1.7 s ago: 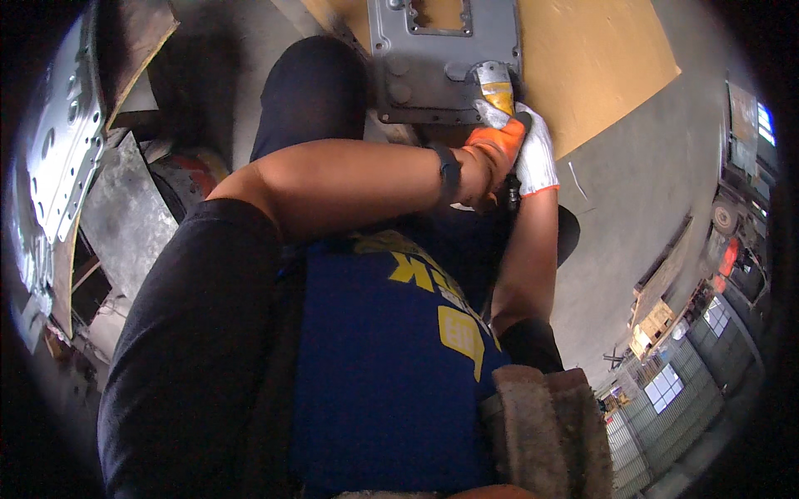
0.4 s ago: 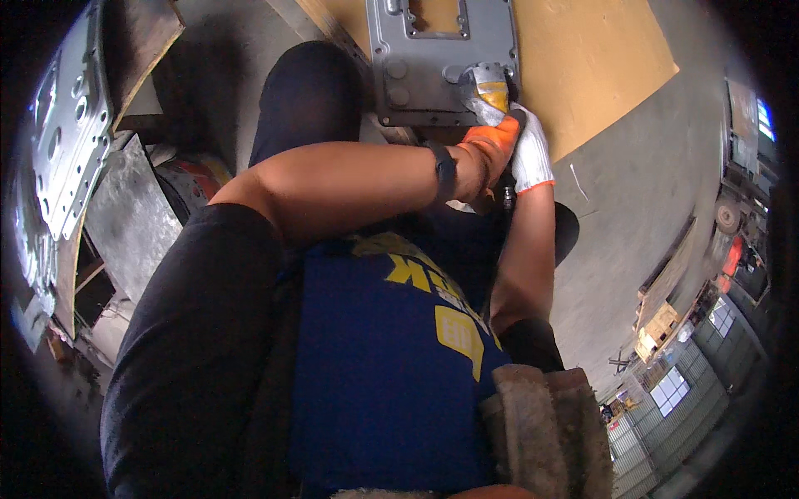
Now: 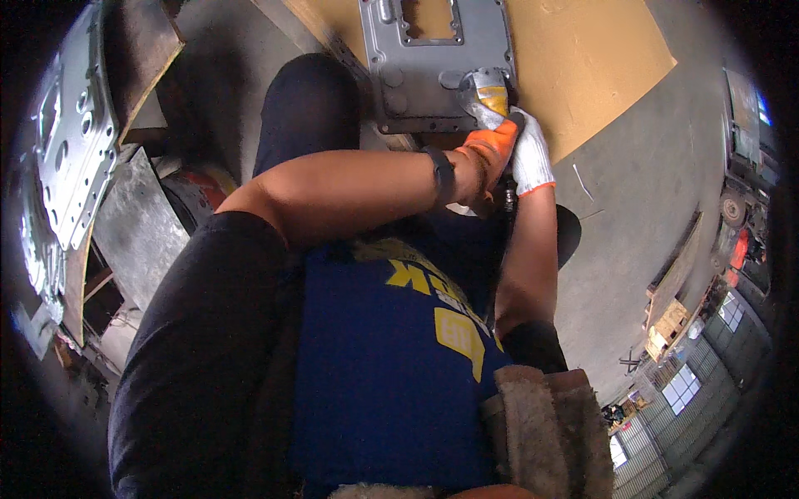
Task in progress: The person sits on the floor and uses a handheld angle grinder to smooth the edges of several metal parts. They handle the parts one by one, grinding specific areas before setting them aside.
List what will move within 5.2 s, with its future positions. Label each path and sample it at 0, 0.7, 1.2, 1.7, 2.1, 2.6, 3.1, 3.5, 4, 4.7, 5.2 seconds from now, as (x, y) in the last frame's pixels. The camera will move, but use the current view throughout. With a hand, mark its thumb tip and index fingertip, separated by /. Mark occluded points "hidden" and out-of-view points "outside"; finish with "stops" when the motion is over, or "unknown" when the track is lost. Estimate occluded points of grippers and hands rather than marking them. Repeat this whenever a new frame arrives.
yellow angle grinder: (491, 100) (580, 142) (573, 149) (599, 171) (583, 133) (540, 122) (549, 139) (582, 194) (598, 217) (595, 214) (588, 182)
gray metal cover plate: (437, 57) (426, 44) (410, 44) (421, 40) (120, 63) (53, 137) (44, 151) stops
large brown cardboard sheet: (568, 56) (568, 56) (568, 56) (568, 56) (568, 56) (568, 56) (568, 56) (568, 56) outside hidden hidden
left hand: (527, 136)/(500, 148) (439, 51)/(412, 24) (438, 41)/(400, 25) (441, 10)/(421, 11) unknown
right hand: (506, 109)/(491, 110) (596, 132)/(592, 125) (582, 141)/(570, 133) (616, 159)/(614, 149) (595, 114)/(588, 104) (548, 101)/(545, 97) (562, 113)/(561, 109) (605, 180)/(606, 169) (616, 210)/(618, 202) (608, 203)/(609, 191) (601, 172)/(598, 162)

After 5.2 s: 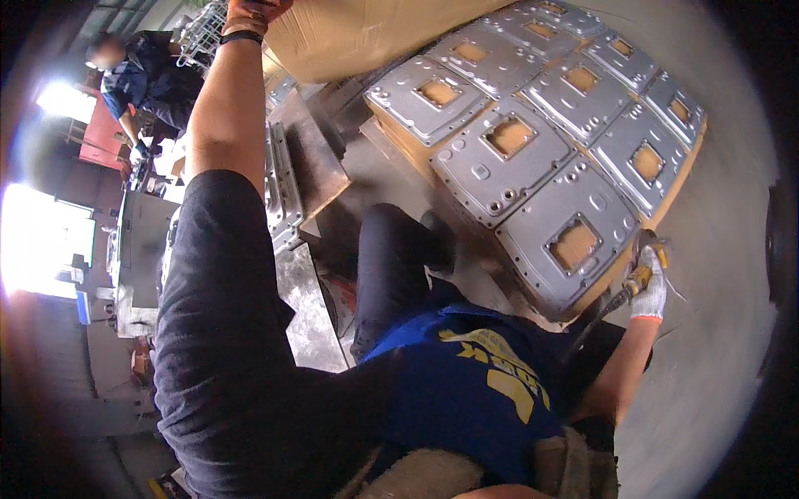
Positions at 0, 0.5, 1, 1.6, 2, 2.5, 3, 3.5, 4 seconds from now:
yellow angle grinder: (644, 266) (618, 237) (612, 234) (630, 253) (637, 262) (626, 272) (620, 223) (613, 211) (617, 217)
large brown cardboard sheet: (368, 25) (302, 52) (268, 23) (297, 14) (387, 84) stops
left hand: outside (150, 35)/(159, 35) (205, 49)/(204, 62) (350, 45)/(344, 46) (462, 111)/(456, 101) (531, 297)/(533, 287) (582, 274)/(594, 265) (611, 259)/(618, 250) (608, 274)/(620, 273)
right hand: (650, 251)/(649, 245) (622, 225)/(617, 221) (611, 220)/(607, 218) (633, 244)/(627, 237) (638, 258)/(631, 251) (622, 269)/(618, 271) (610, 218)/(612, 223) (603, 210)/(609, 213) (606, 214)/(613, 217)

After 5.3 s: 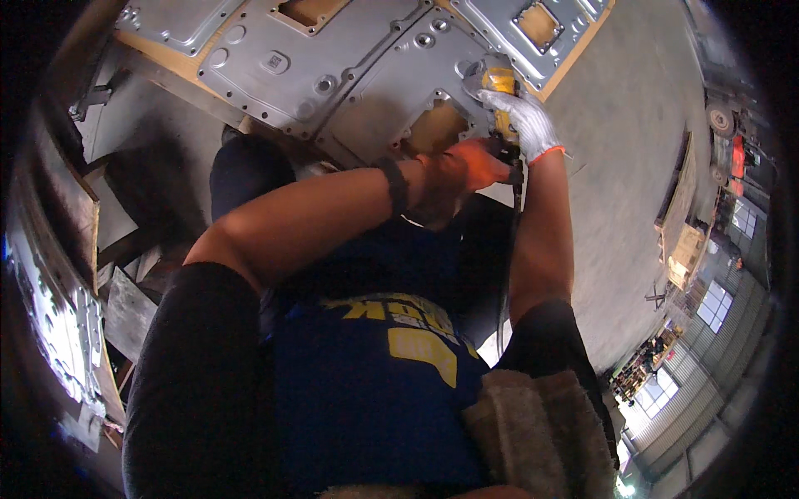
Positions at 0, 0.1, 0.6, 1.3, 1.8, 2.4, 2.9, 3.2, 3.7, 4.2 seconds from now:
yellow angle grinder: (499, 95) (490, 93) (491, 90) (516, 103) (508, 104) (491, 96) (493, 87) (530, 106) (582, 146) (607, 154)
left hand: (515, 192)/(525, 167) (516, 184)/(516, 163) (495, 183)/(518, 165) (509, 189)/(524, 168) (515, 187)/(518, 168) (514, 185)/(515, 164) (493, 170)/(514, 155) (472, 183)/(492, 181) (432, 94)/(446, 105) (420, 73)/(437, 82)
right hand: (480, 92)/(490, 91) (478, 94)/(487, 91) (476, 89)/(488, 86) (496, 101)/(506, 104) (489, 105)/(501, 106) (475, 97)/(488, 91) (476, 82)/(486, 82) (519, 101)/(517, 104) (599, 135)/(594, 124) (623, 147)/(618, 139)

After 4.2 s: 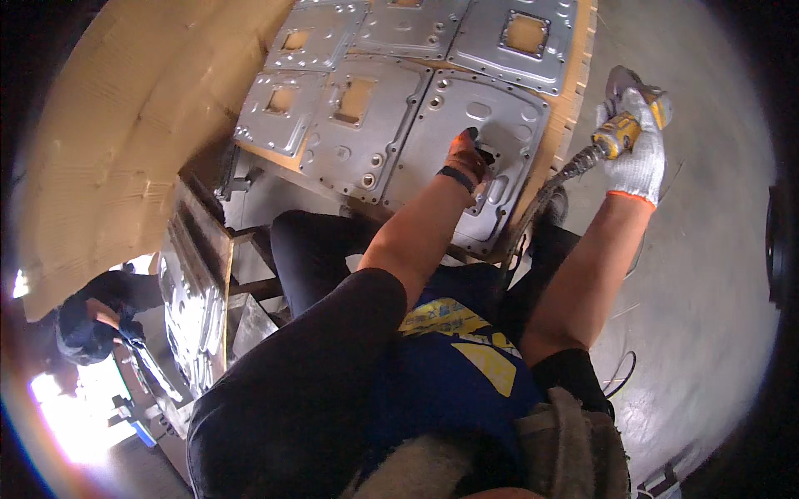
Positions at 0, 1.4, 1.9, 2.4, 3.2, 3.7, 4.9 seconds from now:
yellow angle grinder: (628, 117) (547, 141) (564, 153) (574, 157) (577, 137) (552, 139) (453, 179)
gray metal cover plate: (471, 153) (166, 312) (182, 278) (187, 301) stops
gray metal cover plate: (362, 125) (362, 125) (362, 125) (362, 125) (377, 128) (418, 145) (435, 147)
left hand: (473, 129)/(490, 132) (138, 294)/(141, 285) (160, 264)/(163, 261) (229, 147)/(219, 139) (389, 140)/(382, 115) (424, 123)/(412, 127) (476, 189)/(498, 208)
right hand: (633, 96)/(634, 94) (546, 122)/(542, 115) (559, 130)/(556, 118) (573, 138)/(570, 130) (567, 123)/(565, 130) (542, 129)/(538, 131) (447, 203)/(460, 189)

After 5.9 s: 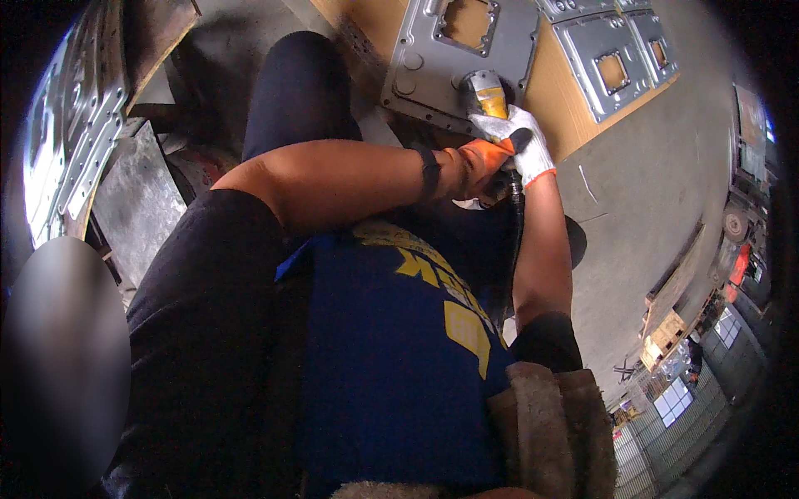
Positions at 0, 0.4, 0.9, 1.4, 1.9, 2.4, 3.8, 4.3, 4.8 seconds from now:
yellow angle grinder: (491, 104) (486, 105) (499, 108) (495, 109) (489, 101) (499, 108) (584, 115) (604, 161) (608, 168)
left hand: (523, 139)/(516, 161) (527, 139)/(518, 161) (527, 145)/(520, 162) (496, 174)/(490, 164) (489, 179)/(491, 164) (513, 141)/(508, 168) (505, 120)/(498, 99) (475, 73)/(455, 35) (481, 51)/(448, 35)
right hand: (474, 118)/(490, 116) (472, 118)/(488, 116) (479, 121)/(494, 117) (476, 122)/(486, 121) (469, 114)/(482, 113) (479, 121)/(492, 121) (585, 117)/(576, 108) (622, 153)/(615, 146) (624, 161)/(619, 153)

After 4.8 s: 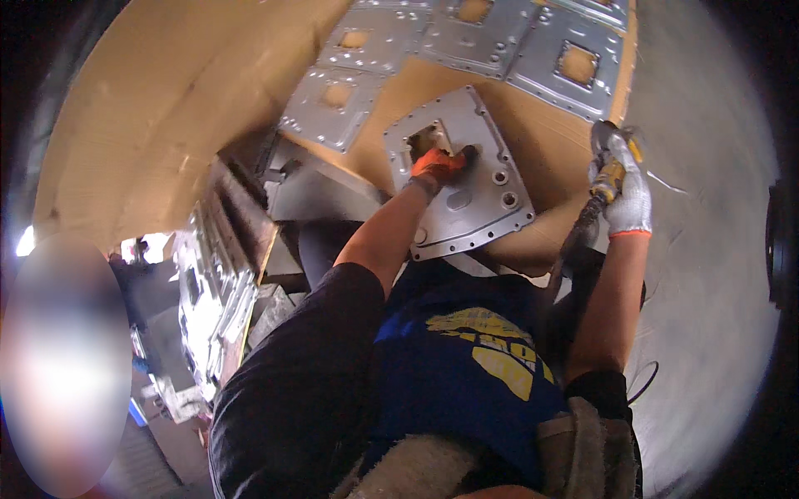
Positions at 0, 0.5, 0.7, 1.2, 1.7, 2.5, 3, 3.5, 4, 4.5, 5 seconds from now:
yellow angle grinder: (614, 165) (609, 155) (599, 154) (588, 168) (594, 183) (616, 167) (573, 139) (593, 155) (616, 171) (621, 179) (585, 179)
gray metal cover plate: (457, 172) (294, 214) (219, 265) (200, 273) stops
gray metal cover plate: (331, 106) (331, 106) (331, 106) (331, 106) (331, 106) (331, 106) (332, 108) (353, 122) (377, 160) (442, 167) (463, 172)
left hand: (469, 150)/(449, 152) (267, 174)/(273, 167) (198, 241)/(200, 225) (204, 272)/(192, 264) (193, 231)/(172, 225) (421, 122)/(399, 100) (373, 119)/(347, 101) (385, 127)/(373, 107) (311, 79)/(357, 86) (367, 95)/(397, 96) (420, 214)/(440, 210)
right hand: (618, 143)/(616, 138) (611, 130)/(603, 122) (593, 133)/(590, 128) (576, 146)/(575, 142) (594, 162)/(593, 154) (616, 146)/(612, 143) (574, 138)/(568, 149) (589, 143)/(584, 151) (616, 148)/(614, 145) (626, 159)/(622, 155) (573, 181)/(571, 179)

